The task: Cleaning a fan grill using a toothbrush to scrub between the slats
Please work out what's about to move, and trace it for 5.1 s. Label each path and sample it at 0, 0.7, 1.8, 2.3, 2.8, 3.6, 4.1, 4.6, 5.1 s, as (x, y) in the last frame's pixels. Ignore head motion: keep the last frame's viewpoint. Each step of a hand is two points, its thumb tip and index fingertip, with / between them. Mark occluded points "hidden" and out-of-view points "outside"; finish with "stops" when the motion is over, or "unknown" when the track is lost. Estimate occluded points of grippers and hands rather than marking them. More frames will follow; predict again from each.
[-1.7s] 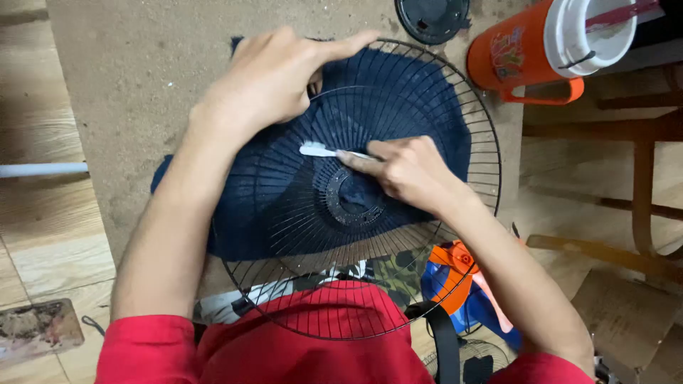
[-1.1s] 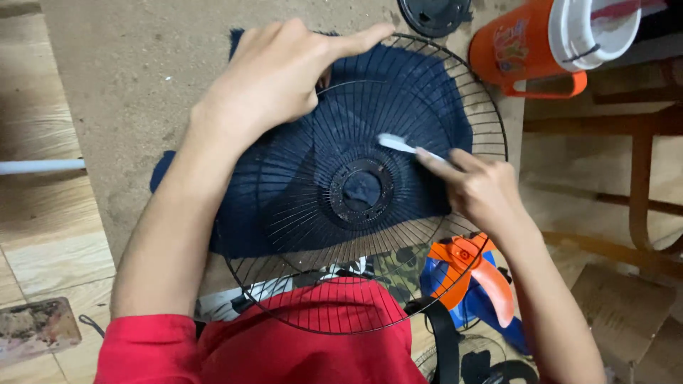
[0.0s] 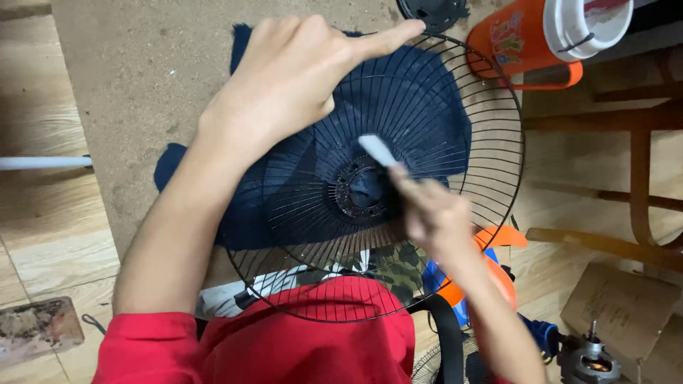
black wire fan grill: (366, 187) (376, 174) (444, 71) (330, 159) (319, 142) stops
white toothbrush: (385, 158) (437, 137) (636, 272) (429, 208) (355, 219) (391, 193) (375, 213) (386, 156) (399, 127)
left hand: (306, 77)/(417, 20) (315, 83)/outside (214, 95)/(205, 1) (384, 308)/(403, 281) (305, 240)/(214, 192) (300, 240)/(215, 192) (299, 238)/(215, 192) stops
right hand: (424, 202)/(397, 170) (444, 183)/(442, 151) (577, 287)/(618, 280) (453, 240)/(447, 229) (414, 234)/(387, 207) (418, 218)/(404, 200) (409, 235)/(390, 215) (405, 204)/(412, 223) (428, 185)/(401, 156)

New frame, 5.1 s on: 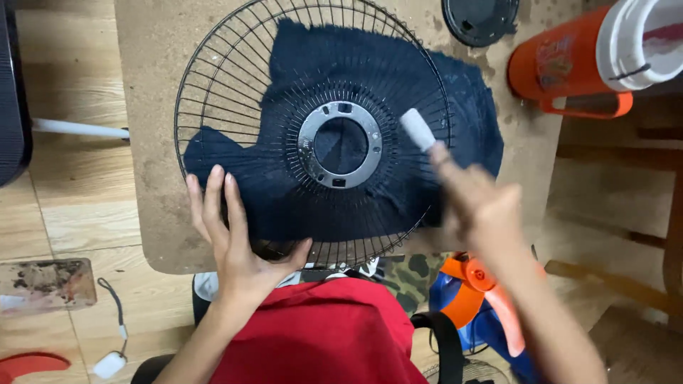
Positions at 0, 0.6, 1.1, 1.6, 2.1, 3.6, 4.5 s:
white toothbrush: (425, 139) (367, 133) (362, 94) (353, 108) (310, 127) (310, 162) (325, 251)
left hand: (311, 237)/(229, 182) (312, 238)/(227, 182) (313, 239)/(230, 181) (313, 240)/(229, 183) (309, 240)/(231, 183) (306, 239)/(226, 182) (304, 254)/(216, 182)
right hand: (448, 202)/(423, 168) (406, 189)/(373, 157) (400, 143)/(384, 114) (397, 160)/(362, 126) (378, 165)/(343, 121) (369, 194)/(334, 161) (382, 266)/(355, 243)

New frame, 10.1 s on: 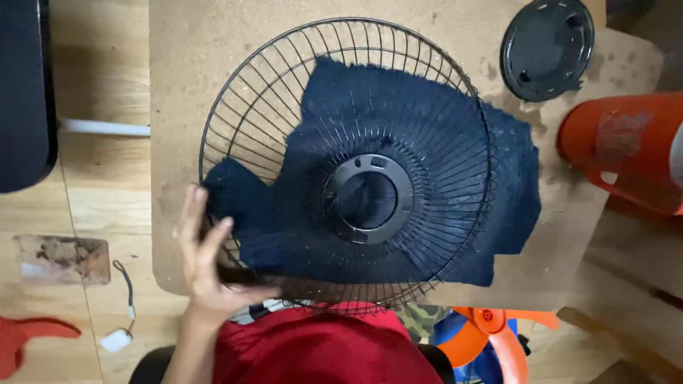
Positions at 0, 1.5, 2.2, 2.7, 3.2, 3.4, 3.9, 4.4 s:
black wire fan grill: (365, 195) (339, 239) (355, 220) (362, 212) (352, 219) (351, 217) (333, 228) (332, 222)
white toothbrush: hidden (400, 263) (400, 256) (470, 213) (399, 176) (380, 168) (283, 259) (283, 259)
left hand: (276, 291)/(231, 223) (281, 285)/(248, 244) (278, 280)/(253, 237) (279, 280)/(255, 237) (285, 281)/(254, 235) (283, 284)/(255, 235) (287, 306)/(213, 222) (283, 294)/(199, 226)

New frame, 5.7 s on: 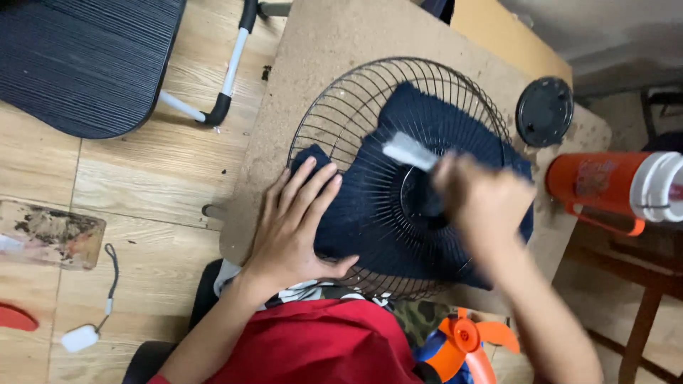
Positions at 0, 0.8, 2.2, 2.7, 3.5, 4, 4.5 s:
white toothbrush: (416, 155) (424, 122) (472, 245) (448, 253) (486, 252) (476, 263) (446, 273)
right hand: (450, 156)/(462, 189) (452, 133)/(458, 167) (509, 247)/(511, 279) (493, 254)/(498, 274) (499, 273)/(489, 292) (502, 281)/(487, 297) (478, 292)/(469, 308)

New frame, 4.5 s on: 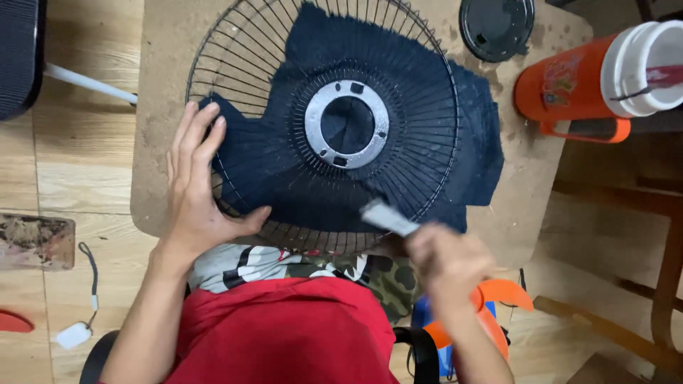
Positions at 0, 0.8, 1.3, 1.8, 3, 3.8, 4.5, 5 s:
black wire fan grill: (345, 124) (344, 115) (345, 125) (348, 129) (351, 127) (351, 136) (351, 137) (350, 126)
white toothbrush: (396, 222) (418, 206) (367, 225) (356, 238) (382, 173) (409, 153) (392, 163) (379, 168)
left hand: (272, 200)/(223, 122) (275, 201)/(224, 121) (272, 203)/(222, 122) (273, 204)/(229, 130) (280, 214)/(238, 135) (281, 212)/(237, 135) (281, 214)/(239, 135) (276, 208)/(234, 129)
right hand: (433, 237)/(424, 257) (435, 231)/(425, 262) (413, 238)/(401, 258) (403, 244)/(395, 253) (423, 153)/(441, 153) (436, 128)/(462, 130) (420, 109)/(438, 107) (407, 139)/(437, 149)

